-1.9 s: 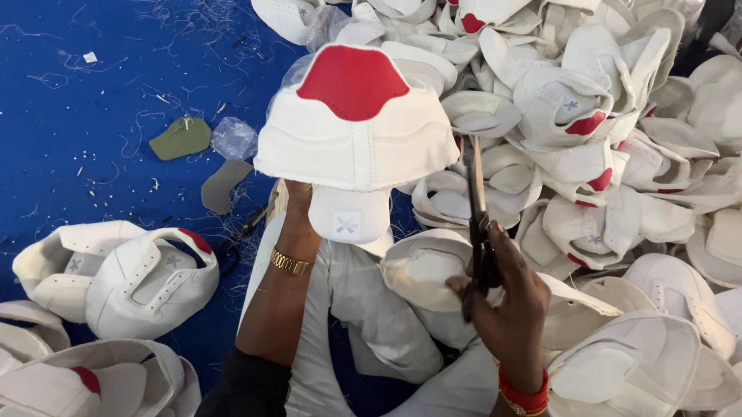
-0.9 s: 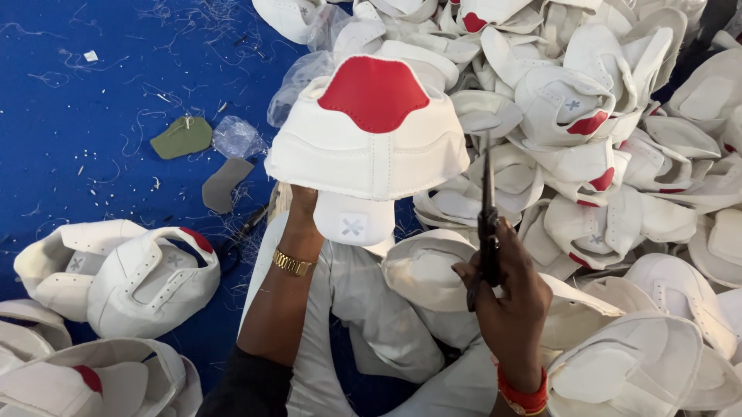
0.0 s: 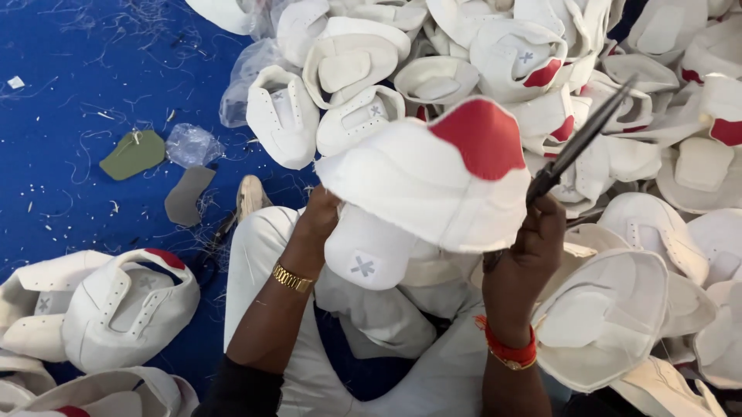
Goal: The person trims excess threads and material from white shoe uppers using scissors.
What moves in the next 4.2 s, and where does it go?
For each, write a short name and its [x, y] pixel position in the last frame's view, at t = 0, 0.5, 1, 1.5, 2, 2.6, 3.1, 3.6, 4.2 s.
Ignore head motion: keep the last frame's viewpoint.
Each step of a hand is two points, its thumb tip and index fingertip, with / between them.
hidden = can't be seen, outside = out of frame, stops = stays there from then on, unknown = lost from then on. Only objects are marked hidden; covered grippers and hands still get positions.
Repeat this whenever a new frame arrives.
black scissors: [554, 171] [557, 170] [556, 170] [584, 147] [590, 166] [715, 258] [690, 256] [618, 200] [580, 201]
white shoe upper with red heel: [429, 185] [435, 187] [434, 182] [464, 167] [471, 180] hidden hidden hidden hidden
white shoe upper: [394, 251] [394, 251] [394, 251] [394, 251] [394, 251] [394, 251] [394, 251] [385, 194] [354, 272]
left hand: [359, 201]/[365, 192] [365, 200]/[372, 194] [370, 206]/[390, 183] [369, 195]/[389, 179] [404, 204]/[414, 173] [332, 29]/[327, 18] [371, 216]/[377, 188] [373, 160]/[366, 159] [315, 298]/[346, 238]
right hand: [502, 222]/[529, 192] [499, 218]/[526, 192] [495, 219]/[523, 194] [523, 216]/[519, 198] [553, 212]/[540, 177] [705, 340]/[706, 248] [651, 282]/[668, 234] [564, 255]/[581, 198] [537, 253]/[542, 201]

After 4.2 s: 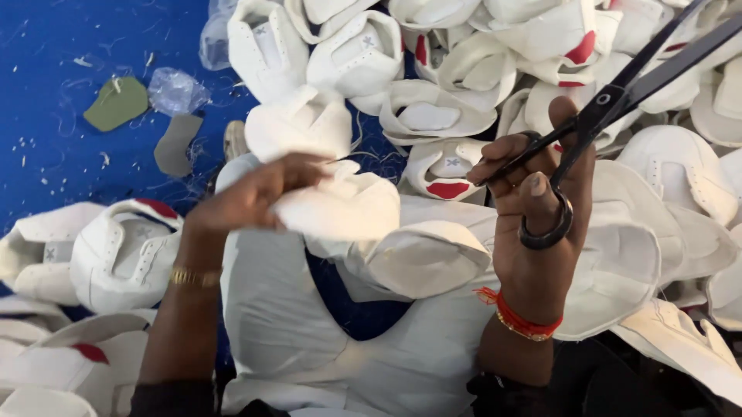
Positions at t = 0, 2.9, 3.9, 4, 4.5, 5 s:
black scissors: [603, 107] hidden [319, 152] [315, 150] [355, 133] [333, 157]
white shoe upper: [299, 125] [238, 99] [249, 59] [249, 62] [255, 49] [187, 196]
white shoe upper: [342, 208] [307, 108] stops
left hand: [301, 235]/[333, 172] [284, 90]/[281, 81] [276, 86]/[265, 70] [276, 88]/[264, 70] [290, 92]/[288, 85] [223, 234]/[204, 216]

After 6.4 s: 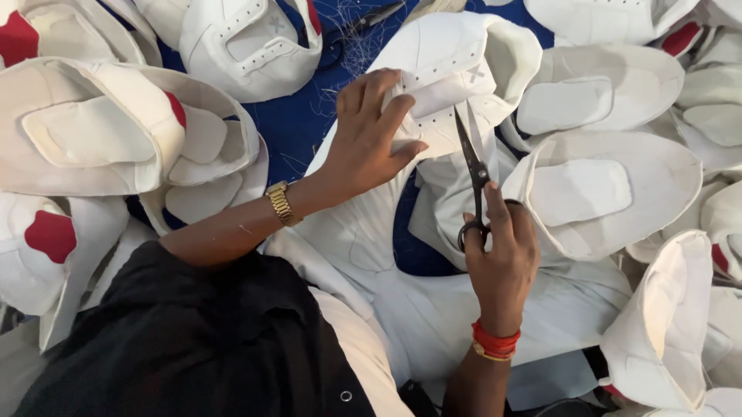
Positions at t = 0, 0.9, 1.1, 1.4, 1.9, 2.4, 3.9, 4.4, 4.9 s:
black scissors: [479, 174] [435, 190] [434, 191] [430, 188] [426, 179] [428, 183] [454, 191] stops
white shoe upper: [452, 81] [466, 90] [467, 92] [467, 92] [462, 94] [461, 82] [454, 87] stops
left hand: [424, 146]/[410, 102] [415, 130]/[415, 129] [416, 108]/[403, 75] [417, 107]/[413, 105] [415, 106]/[409, 107] [474, 82]/[471, 41] [467, 68]/[456, 9] [452, 68]/[456, 21] [480, 53]/[460, 21]
right hand: [472, 216]/[487, 184] [435, 235]/[445, 200] [432, 233]/[444, 198] [426, 228]/[442, 194] [424, 221]/[437, 185] [425, 234]/[438, 192] [430, 230]/[461, 200] stops

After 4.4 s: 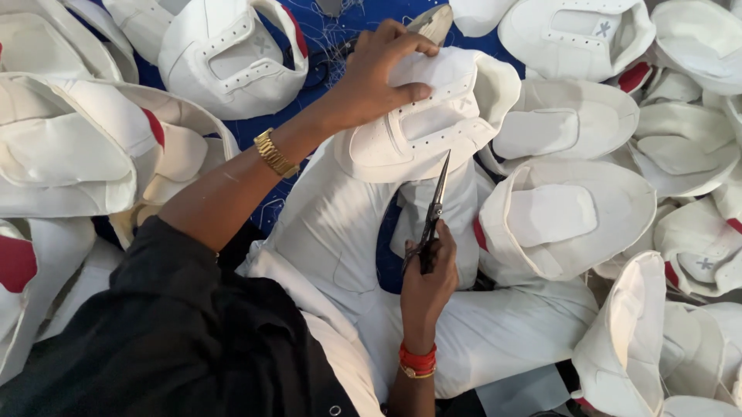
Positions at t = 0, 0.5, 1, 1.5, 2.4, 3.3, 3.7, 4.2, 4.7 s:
black scissors: [436, 211] [436, 213] [436, 214] [435, 213] [442, 209] [409, 224] [407, 216] [417, 224] [407, 209]
white shoe upper: [431, 116] [435, 118] [446, 111] [440, 108] [451, 146] [446, 147] [448, 149] [446, 148] [450, 156]
left hand: [429, 98]/[432, 57] [454, 86]/[436, 57] [431, 145]/[459, 102] [400, 132]/[398, 64] [403, 198]/[417, 174] [410, 155]/[406, 154] [410, 148]/[414, 142] stops
right hand: [417, 250]/[442, 221] [417, 250]/[443, 222] [421, 252]/[445, 223] [413, 244]/[443, 224] [419, 247]/[450, 223] [407, 266]/[421, 232] [402, 264]/[417, 227] [405, 268]/[430, 234] [400, 255]/[417, 216]

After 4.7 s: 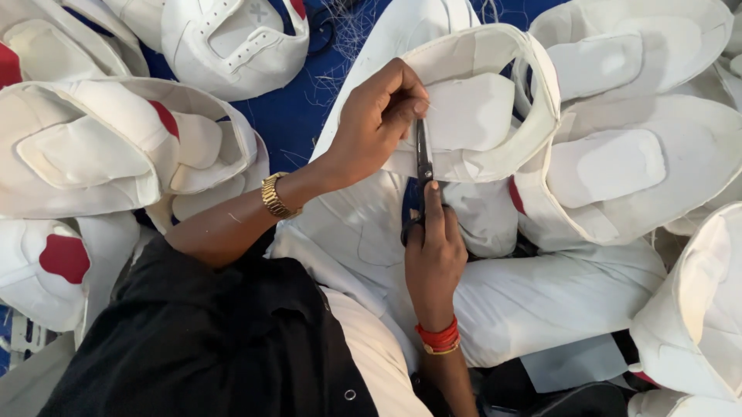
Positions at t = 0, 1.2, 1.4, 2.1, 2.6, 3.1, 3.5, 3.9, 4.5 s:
black scissors: [425, 174] outside outside outside [689, 186] outside outside outside outside
white shoe upper: [461, 107] outside [737, 122] [731, 53] [687, 54] hidden hidden hidden hidden
white shoe upper: [620, 52] [620, 52] [620, 52] [620, 52] [620, 52] [620, 52] [620, 52] [620, 52] [631, 114]
white shoe upper with red heel: [620, 168] [620, 168] [620, 168] [620, 168] [620, 168] [620, 168] [652, 179] [680, 198] [692, 227]
left hand: [419, 99]/[418, 102] [702, 127]/[708, 98] [656, 97]/[670, 75] [670, 16]/[673, 69] [634, 27]/outside outside [636, 191]/[671, 159] [641, 162]/[703, 115] [636, 121]/[722, 73]
right hand: [423, 223]/[436, 179] outside [705, 204]/outside [645, 177]/[726, 165] [649, 191]/[710, 173] outside outside outside [739, 184]/outside

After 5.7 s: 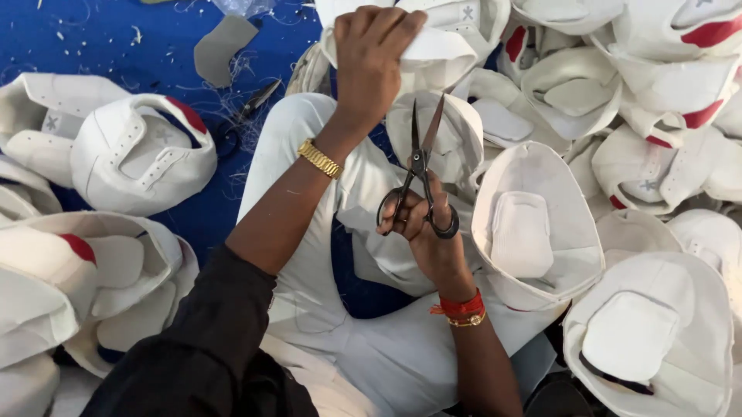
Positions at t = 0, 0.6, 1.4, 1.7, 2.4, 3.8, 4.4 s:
black scissors: [419, 162] [401, 163] [420, 169] [407, 170] [394, 169] [368, 162] [393, 173]
white shoe upper: [412, 49] [404, 42] [394, 61] [395, 56] [370, 61] [307, 137] [311, 134]
left hand: [394, 44]/[421, 16] [383, 36]/[403, 5] [392, 28]/[402, 29] [393, 32]/[400, 33] [379, 22]/[377, 34] [284, 205]/[299, 185] [337, 144]/[321, 150]
right hand: [448, 195]/[407, 164] [400, 203]/[404, 167] [454, 195]/[410, 176] [431, 201]/[398, 179] [410, 193]/[388, 176] [378, 207]/[379, 167] [399, 220]/[405, 171]

